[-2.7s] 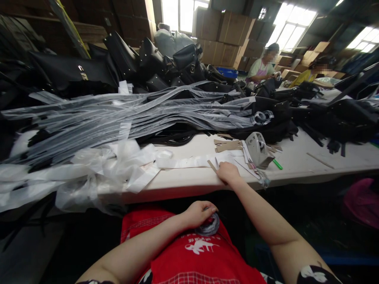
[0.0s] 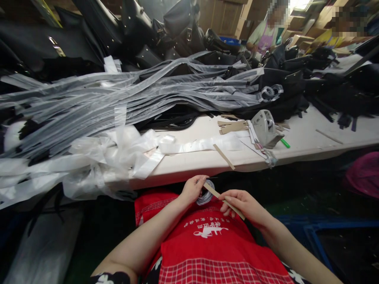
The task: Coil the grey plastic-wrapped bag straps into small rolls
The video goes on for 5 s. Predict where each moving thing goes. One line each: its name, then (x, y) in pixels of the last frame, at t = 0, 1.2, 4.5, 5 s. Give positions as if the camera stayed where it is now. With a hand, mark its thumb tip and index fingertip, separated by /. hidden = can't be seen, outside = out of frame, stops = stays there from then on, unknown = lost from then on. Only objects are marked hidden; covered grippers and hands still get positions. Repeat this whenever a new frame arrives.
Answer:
grey plastic-wrapped strap: (204, 194) (211, 182) (160, 194) (163, 198)
brown and white paper strip: (224, 200) (220, 199) (157, 204) (161, 206)
left hand: (206, 176)/(209, 178) (212, 178)/(209, 176) (158, 178)/(167, 177) unknown
right hand: (224, 196)/(219, 200) (217, 190)/(216, 188) (220, 150)/(223, 146) unknown

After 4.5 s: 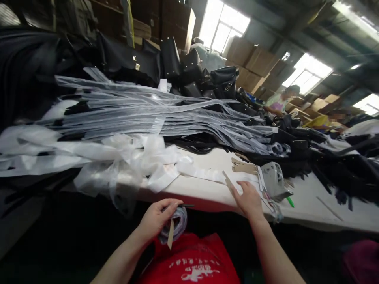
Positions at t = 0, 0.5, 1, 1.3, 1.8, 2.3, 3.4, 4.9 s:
grey plastic-wrapped strap: (175, 222) (180, 227) (185, 233) (204, 222) (216, 221) (220, 242) (223, 244) (219, 227)
brown and white paper strip: (171, 234) (177, 236) (184, 239) (204, 222) (221, 225) (223, 221) (227, 223) (224, 220)

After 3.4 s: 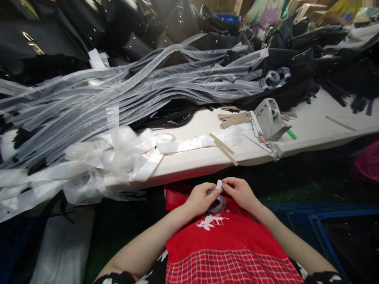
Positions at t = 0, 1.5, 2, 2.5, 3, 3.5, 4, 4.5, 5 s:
grey plastic-wrapped strap: (216, 203) (210, 190) (214, 182) (225, 186) (228, 184) (219, 173) (212, 173) (216, 177) (209, 169)
brown and white paper strip: (219, 185) (215, 183) (220, 176) (230, 185) (233, 183) (222, 173) (215, 170) (218, 176) (211, 168)
left hand: (221, 189)/(222, 194) (219, 186)/(218, 178) (224, 175)/(220, 168) (234, 184)/(229, 174) (237, 180)/(231, 171) (225, 173)/(221, 163) (219, 173)/(215, 166) (220, 179)/(220, 170) (214, 172)/(210, 160)
right hand: (221, 183)/(220, 188) (224, 191)/(213, 181) (275, 147)/(273, 137) (285, 119)/(282, 122) (289, 129)/(289, 135) (237, 174)/(233, 179) (220, 176)/(219, 182) (215, 178)/(215, 182) (227, 174)/(221, 170)

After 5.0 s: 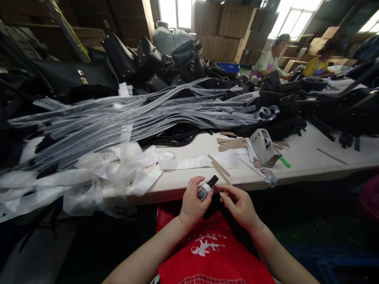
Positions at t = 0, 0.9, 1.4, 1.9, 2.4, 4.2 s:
grey plastic-wrapped strap: (205, 190) (208, 215) (206, 215) (265, 114) stops
brown and white paper strip: (207, 188) (212, 203) (214, 200) hidden hidden hidden
left hand: (209, 193)/(206, 180) (209, 190)/(211, 194) (208, 188)/(205, 186) (199, 181)/(201, 182) (195, 180)/(196, 179) (129, 112)/(130, 116)
right hand: (221, 195)/(216, 192) (209, 207)/(205, 199) (211, 206)/(208, 204) (274, 125)/(268, 127) (229, 188)/(227, 187) (225, 171)/(225, 168)

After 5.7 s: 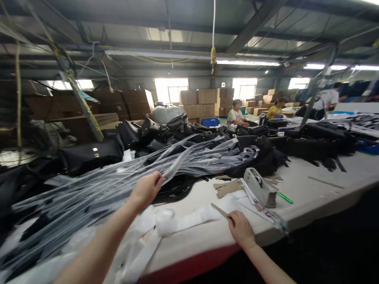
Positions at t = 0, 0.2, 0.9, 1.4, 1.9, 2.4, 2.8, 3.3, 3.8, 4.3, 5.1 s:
grey plastic-wrapped strap: (181, 160) (240, 228) outside outside outside (242, 251) (264, 260) outside (262, 269) (268, 261) (261, 259)
left hand: (163, 182)/(160, 185) (233, 277)/(226, 276) outside outside (228, 282)/outside (223, 222)/(228, 231) (255, 278)/outside (226, 220)/(231, 225) (252, 247)/outside (257, 265)/outside (258, 262)/outside
right hand: (230, 219)/(228, 219) (226, 198)/(218, 205) unknown

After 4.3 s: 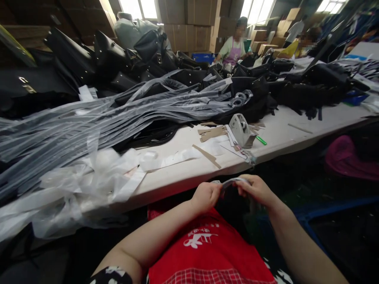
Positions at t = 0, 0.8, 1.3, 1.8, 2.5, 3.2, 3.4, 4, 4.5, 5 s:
grey plastic-wrapped strap: (233, 182) (228, 181) (201, 158) (206, 172) (196, 181) (201, 187) (200, 198) (193, 215) (191, 211) (195, 209)
brown and white paper strip: (204, 152) (204, 152) (204, 152) (204, 152) (204, 152) (204, 152) (204, 152) (201, 150) (198, 180) (205, 207)
left hand: (224, 185)/(221, 199) (225, 184)/(217, 197) (187, 147)/(198, 151) (212, 176)/(205, 180) (191, 164)/(198, 182) (200, 172)/(204, 175) (203, 185)/(207, 188) (198, 198)/(201, 202) (193, 194)/(200, 200) (199, 191)/(204, 198)
right hand: (238, 185)/(235, 187) (233, 185)/(229, 188) (220, 188)/(220, 188) (215, 171)/(216, 181) (200, 181)/(191, 188) (202, 191)/(201, 189) (202, 198)/(201, 199) (208, 154)/(208, 153) (211, 180)/(213, 183) (205, 208)/(209, 211)

